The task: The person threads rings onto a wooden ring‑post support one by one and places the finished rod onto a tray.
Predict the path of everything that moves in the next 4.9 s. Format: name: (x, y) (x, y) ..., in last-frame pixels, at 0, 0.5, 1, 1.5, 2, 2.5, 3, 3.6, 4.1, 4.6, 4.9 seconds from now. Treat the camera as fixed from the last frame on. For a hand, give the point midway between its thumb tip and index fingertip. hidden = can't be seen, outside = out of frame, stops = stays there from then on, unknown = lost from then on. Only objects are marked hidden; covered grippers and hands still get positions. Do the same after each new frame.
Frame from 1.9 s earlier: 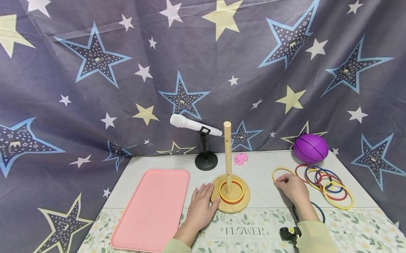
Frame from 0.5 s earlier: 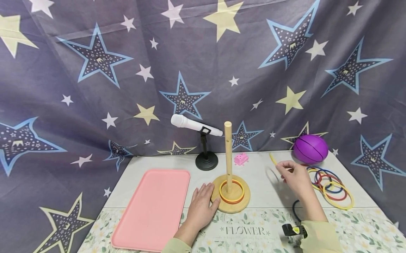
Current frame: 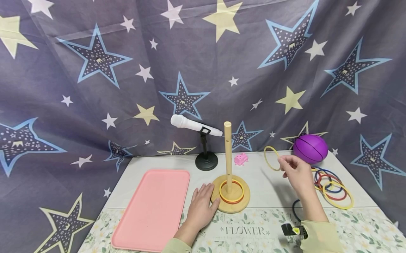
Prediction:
yellow plastic ring: (273, 159) (268, 152) (260, 148) (257, 141) (246, 131) (233, 129) (229, 133) (229, 142) (230, 152) (231, 155) (232, 158)
right hand: (274, 158) (273, 153) (270, 149) (267, 141) (256, 130) (244, 128) (239, 132) (239, 142) (239, 150) (239, 153) (240, 156)

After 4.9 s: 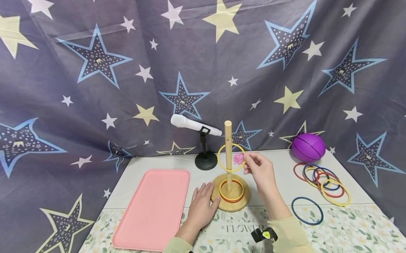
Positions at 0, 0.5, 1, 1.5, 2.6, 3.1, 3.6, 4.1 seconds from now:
yellow plastic ring: (232, 157) (231, 162) (232, 166) (231, 174) (231, 187) stops
right hand: (239, 155) (239, 158) (239, 162) (237, 168) (236, 179) stops

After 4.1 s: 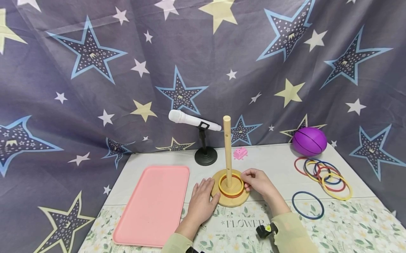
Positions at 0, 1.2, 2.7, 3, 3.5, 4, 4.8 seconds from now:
right hand: (236, 176) (247, 171) (291, 180) (297, 182) (301, 182) (302, 188) (301, 192)

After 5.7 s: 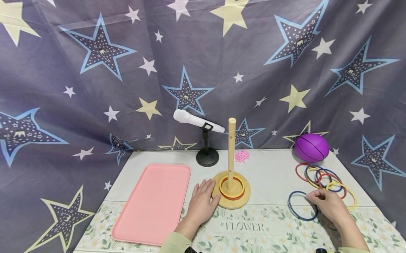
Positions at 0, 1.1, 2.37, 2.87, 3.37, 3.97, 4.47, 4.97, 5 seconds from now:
blue plastic ring: (303, 205) (292, 181) (258, 150) (246, 140) (237, 131) (232, 133) (232, 141) (233, 148) (233, 149)
right hand: (302, 196) (293, 172) (262, 140) (252, 130) (244, 122) (241, 126) (241, 135) (241, 144) (241, 144)

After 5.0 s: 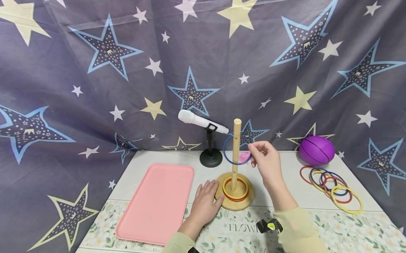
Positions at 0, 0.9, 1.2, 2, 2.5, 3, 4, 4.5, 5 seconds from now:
blue plastic ring: (238, 150) (236, 165) (236, 169) (235, 182) (236, 186) stops
right hand: (246, 146) (243, 160) (242, 165) (240, 175) (240, 179) (240, 180) (242, 178) (255, 174) (275, 172)

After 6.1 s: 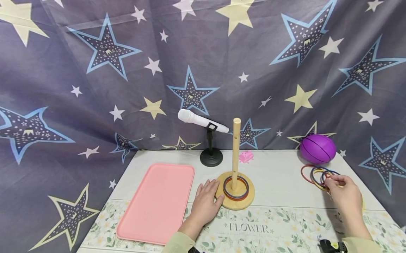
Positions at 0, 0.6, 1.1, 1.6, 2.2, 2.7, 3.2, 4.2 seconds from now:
yellow plastic ring: (348, 199) (348, 198) (346, 198) (343, 198) (342, 198) (341, 198) (336, 195) (308, 169)
right hand: (325, 177) (339, 186) (335, 189) (328, 189) (325, 190) (323, 191) (323, 188) (309, 163)

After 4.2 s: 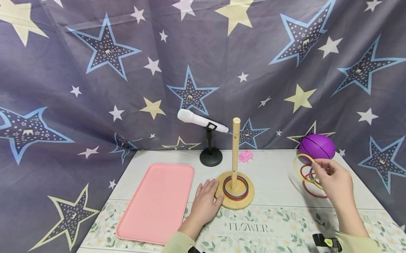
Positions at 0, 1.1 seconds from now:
yellow plastic ring: (307, 169) (265, 159)
right hand: (309, 162) (272, 155)

